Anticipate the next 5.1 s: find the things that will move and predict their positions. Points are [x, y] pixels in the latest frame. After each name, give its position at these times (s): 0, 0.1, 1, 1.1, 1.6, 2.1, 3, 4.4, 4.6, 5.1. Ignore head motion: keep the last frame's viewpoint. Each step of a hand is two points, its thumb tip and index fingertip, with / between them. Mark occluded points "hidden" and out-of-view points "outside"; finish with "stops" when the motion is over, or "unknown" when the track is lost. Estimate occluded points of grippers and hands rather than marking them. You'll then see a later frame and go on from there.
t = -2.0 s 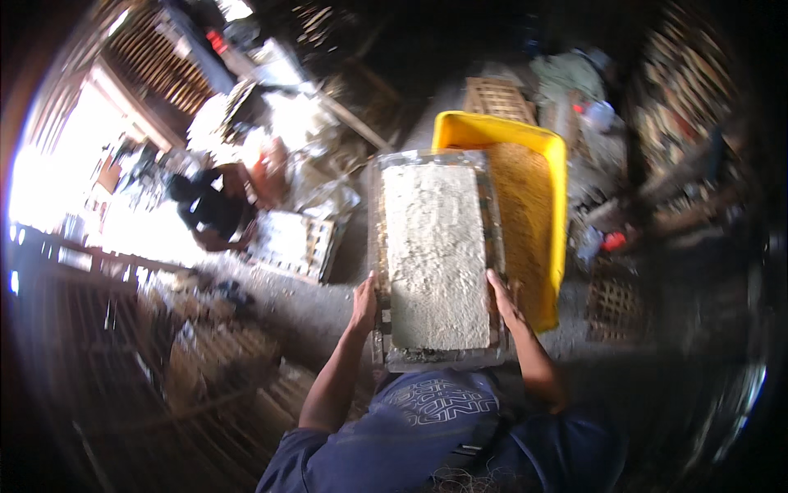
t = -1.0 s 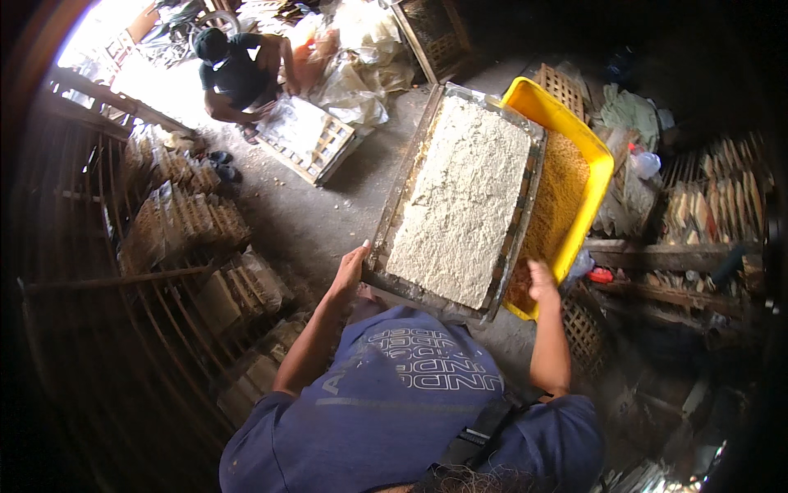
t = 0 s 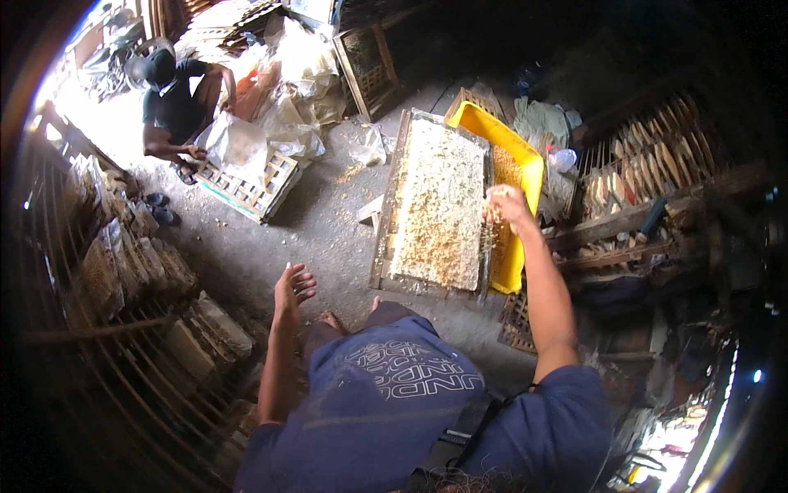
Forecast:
lattice tray with white pressed slab: [440, 203] [440, 203] [440, 203] [440, 203] [440, 203] [440, 203] [437, 207] [142, 263] [125, 258] [82, 269]
left hand: [288, 265]/[303, 266] [292, 261]/[306, 263] [371, 255]/[378, 261] [372, 252]/[378, 263] [352, 266]/[354, 266] [319, 265]/[326, 269] [380, 226]/[386, 242] [150, 343]/[162, 347] [136, 325]/[147, 325] [93, 294]/[98, 308]
right hand: [491, 200]/[487, 195] [500, 175]/[497, 172] [486, 262]/[491, 257] [494, 253]/[496, 249] [507, 150]/[506, 143] [492, 243]/[487, 238] [499, 243]/[496, 249] [162, 215]/[179, 228] [137, 205]/[151, 212] [74, 212]/[86, 208]

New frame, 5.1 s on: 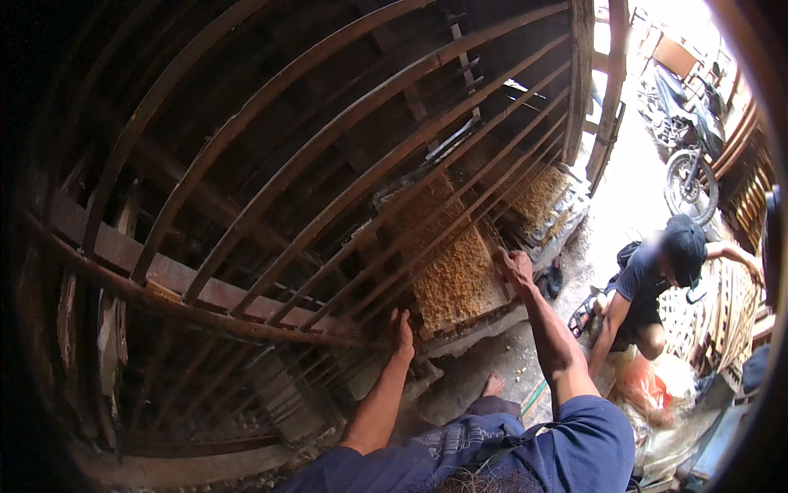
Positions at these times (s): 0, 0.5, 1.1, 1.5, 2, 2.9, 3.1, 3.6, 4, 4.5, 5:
lattice tray with white pressed slab: [443, 253] [446, 234] [426, 325] stops
lattice tray with white pressed slab: hidden hidden hidden hidden [158, 300] [149, 347] [148, 383] [210, 463] outside outside outside
left hand: [404, 312]/[395, 306] [438, 296]/[411, 284] [516, 207]/[489, 206] [499, 239]/[494, 233] [377, 452]/[372, 442] [294, 468]/[299, 458] [233, 469]/[242, 450] outside/[171, 477] [230, 486]/[238, 476] outside outside
right hand: [500, 249]/[509, 267] [505, 207]/[511, 210] [532, 356]/[533, 354] [519, 366]/[520, 364] [367, 430]/[370, 422] [149, 471]/[140, 460] outside outside outside outside outside

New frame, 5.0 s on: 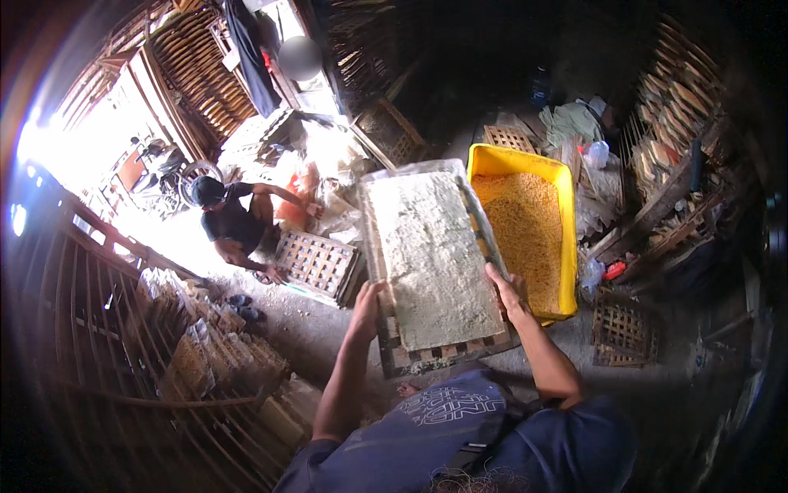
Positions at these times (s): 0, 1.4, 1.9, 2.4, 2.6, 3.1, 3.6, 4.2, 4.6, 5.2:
lattice tray with white pressed slab: [431, 261] [481, 247] stops
left hand: [383, 285]/[387, 282] [435, 288]/[443, 293] [413, 318]/[422, 316] [346, 355]/[360, 352] [336, 355]/[349, 352] [377, 334]/[389, 332] [422, 309]/[431, 307] [415, 320]/[425, 318] [373, 342]/[386, 341] [381, 327]/[392, 326]
right hand: [490, 269]/[494, 283] [543, 282]/[541, 287] [484, 244]/[484, 239] [513, 246]/[511, 245] [513, 220]/[513, 222] [494, 142]/[496, 142] [539, 296]/[540, 297] [515, 198]/[512, 197] [528, 278]/[525, 276] [466, 192]/[464, 196]

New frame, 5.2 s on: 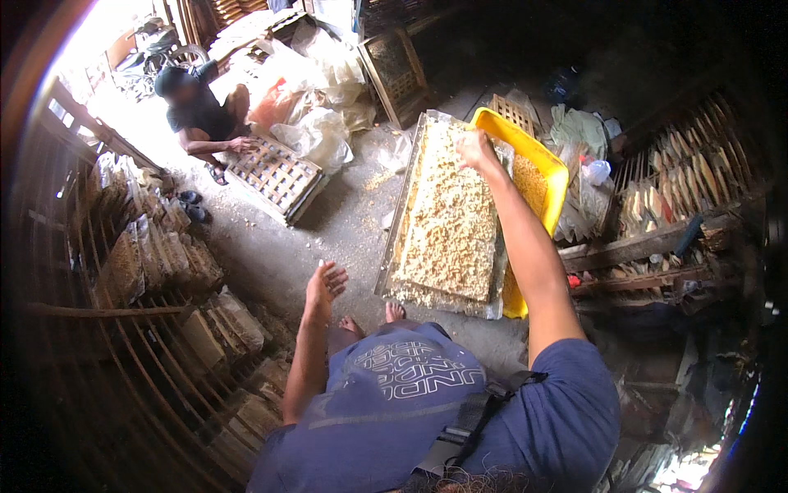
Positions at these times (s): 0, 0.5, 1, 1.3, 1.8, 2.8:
lattice tray with white pressed slab: [451, 212] [451, 212] [458, 213] [420, 207] [213, 242] [129, 261]
left hand: [323, 263]/[335, 263] [363, 254]/[373, 257] [389, 233]/[397, 254] [351, 257]/[365, 271] [205, 325]/[221, 329] [140, 304]/[151, 313]
right hand: [461, 147]/[458, 150] [527, 197]/[525, 195] [504, 262]/[506, 271] [490, 251]/[481, 252] [279, 225]/[297, 242] [132, 215]/[146, 212]

